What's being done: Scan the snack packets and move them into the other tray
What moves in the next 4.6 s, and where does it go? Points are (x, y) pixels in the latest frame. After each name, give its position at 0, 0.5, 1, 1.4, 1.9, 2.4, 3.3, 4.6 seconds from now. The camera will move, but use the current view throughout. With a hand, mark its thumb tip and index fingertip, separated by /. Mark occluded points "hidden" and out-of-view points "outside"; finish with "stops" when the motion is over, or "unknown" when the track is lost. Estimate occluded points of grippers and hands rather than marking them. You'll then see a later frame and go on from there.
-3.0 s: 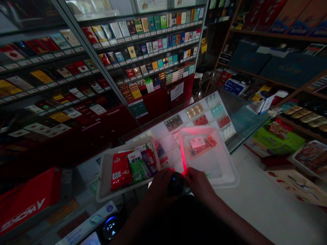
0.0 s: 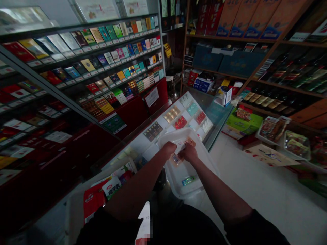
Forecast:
small white box: (179, 148) (179, 151) (165, 149) (155, 154) (153, 154) (143, 155) (115, 181) (115, 179)
right hand: (181, 152)/(183, 147) (183, 153)/(183, 148) (167, 155)/(169, 148) (158, 160)/(159, 152) (157, 160)/(155, 155) (146, 162)/(145, 156) (117, 198)/(116, 188) (189, 158)/(190, 159)

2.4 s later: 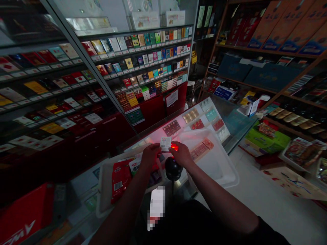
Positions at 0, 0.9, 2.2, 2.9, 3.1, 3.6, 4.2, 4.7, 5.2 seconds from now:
small white box: (166, 144) (140, 159) stops
long peach snack packet: (201, 150) (201, 150) (203, 147) (203, 150) (204, 157) (204, 147) (182, 134) (177, 136) (170, 134)
left hand: (161, 148)/(161, 145) (133, 164)/(134, 162) (203, 152)/(200, 148) (202, 153)/(193, 149) (202, 155)/(197, 152) (198, 146)/(199, 147) (177, 137)/(177, 137) (170, 142)/(171, 142) (164, 140)/(164, 141)
right hand: (171, 148)/(170, 144) (146, 170)/(144, 163) (209, 154)/(210, 156) (208, 153)/(209, 156) (207, 156)/(207, 158) (210, 148)/(209, 151) (190, 138)/(188, 140) (183, 140)/(181, 141) (177, 138)/(175, 139)

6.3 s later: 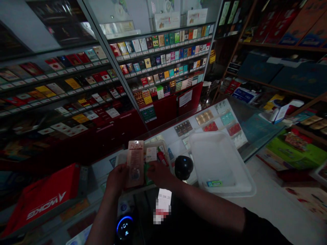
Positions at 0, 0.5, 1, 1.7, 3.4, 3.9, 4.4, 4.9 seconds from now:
green gum pack: (214, 183) (214, 183) (214, 183) (214, 183) (217, 156) (200, 150) (187, 148) (184, 151)
left hand: (129, 167)/(130, 168) (129, 168)/(127, 170) (143, 163)/(142, 163) (205, 177)/(207, 177) (215, 156)/(216, 158) (195, 150)/(197, 149) (182, 147)/(185, 145) (178, 150)/(182, 147)
right hand: (149, 174)/(149, 173) (150, 176)/(149, 173) (163, 168)/(160, 160) (215, 164)/(213, 161) (226, 157)/(223, 154) (208, 151)/(206, 150) (195, 151)/(194, 150) (192, 154)/(190, 153)

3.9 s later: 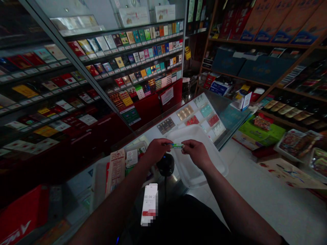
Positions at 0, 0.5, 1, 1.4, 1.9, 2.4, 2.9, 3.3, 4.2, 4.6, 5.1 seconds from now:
green gum pack: (177, 146) (167, 146) (164, 148) (164, 150) (164, 149) (165, 151) (162, 146) (147, 156) hidden hidden hidden
left hand: (171, 146)/(173, 145) (161, 145)/(164, 143) (158, 149)/(162, 146) (157, 150)/(161, 147) (157, 150)/(160, 147) (158, 150)/(160, 148) (156, 147)/(157, 145) (141, 159)/(143, 157) (123, 190)/(123, 186) (122, 212)/(125, 208) outside
right hand: (183, 146)/(182, 145) (173, 147)/(172, 146) (172, 151)/(170, 150) (172, 150)/(170, 150) (171, 150)/(169, 149) (171, 151)/(169, 150) (169, 147)/(167, 147) (155, 155)/(152, 153) (147, 192)/(143, 185) (153, 209)/(150, 202) outside

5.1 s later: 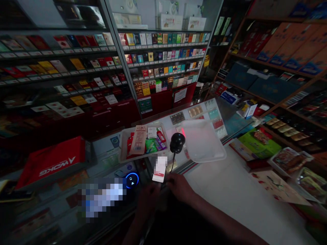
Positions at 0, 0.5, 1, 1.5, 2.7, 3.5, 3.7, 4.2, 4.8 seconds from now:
red candy stick: (161, 136) (161, 136) (161, 136) (161, 136) (164, 127) (182, 127) (182, 128) (184, 128) (186, 129)
left hand: (159, 185)/(157, 196) (160, 182)/(161, 190) (168, 171)/(169, 177) (163, 147)/(162, 147) (161, 130)/(161, 130) (177, 124)/(178, 124) (178, 125)/(178, 125) (179, 125)/(181, 126) (180, 126)/(183, 126)
right hand: (170, 186)/(165, 184) (184, 183)/(180, 183) (191, 171)/(187, 172) (174, 147)/(170, 148) (168, 123)/(166, 124) (188, 130)/(187, 126) (189, 132)/(187, 128) (190, 133)/(189, 129) (192, 135)/(191, 130)

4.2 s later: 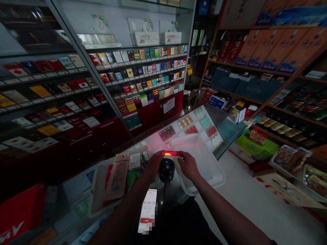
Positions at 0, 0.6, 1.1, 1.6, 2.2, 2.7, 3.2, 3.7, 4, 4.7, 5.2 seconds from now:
small white box: (135, 161) (135, 161) (135, 161) (135, 161) (135, 161) (135, 161) (135, 161) (138, 158) (142, 154) (160, 147) (166, 149)
red candy stick: (171, 154) (173, 155) (183, 155) (199, 169) (192, 183) stops
left hand: (163, 154)/(167, 152) (165, 154)/(169, 153) (178, 155)/(180, 152) (204, 183)/(201, 171) (181, 184)/(180, 178) (126, 170)/(128, 167) (129, 170)/(133, 164) (130, 168)/(132, 163) (135, 165)/(137, 159) (152, 154)/(156, 151) (158, 152)/(164, 152)
right hand: (179, 158)/(178, 152) (182, 161)/(180, 154) (189, 162)/(190, 154) (204, 172)/(204, 165) (188, 169)/(187, 163) (147, 170)/(143, 161) (139, 170)/(137, 167) (140, 167)/(138, 163) (148, 162)/(144, 156) (166, 155)/(162, 150) (173, 156)/(169, 151)

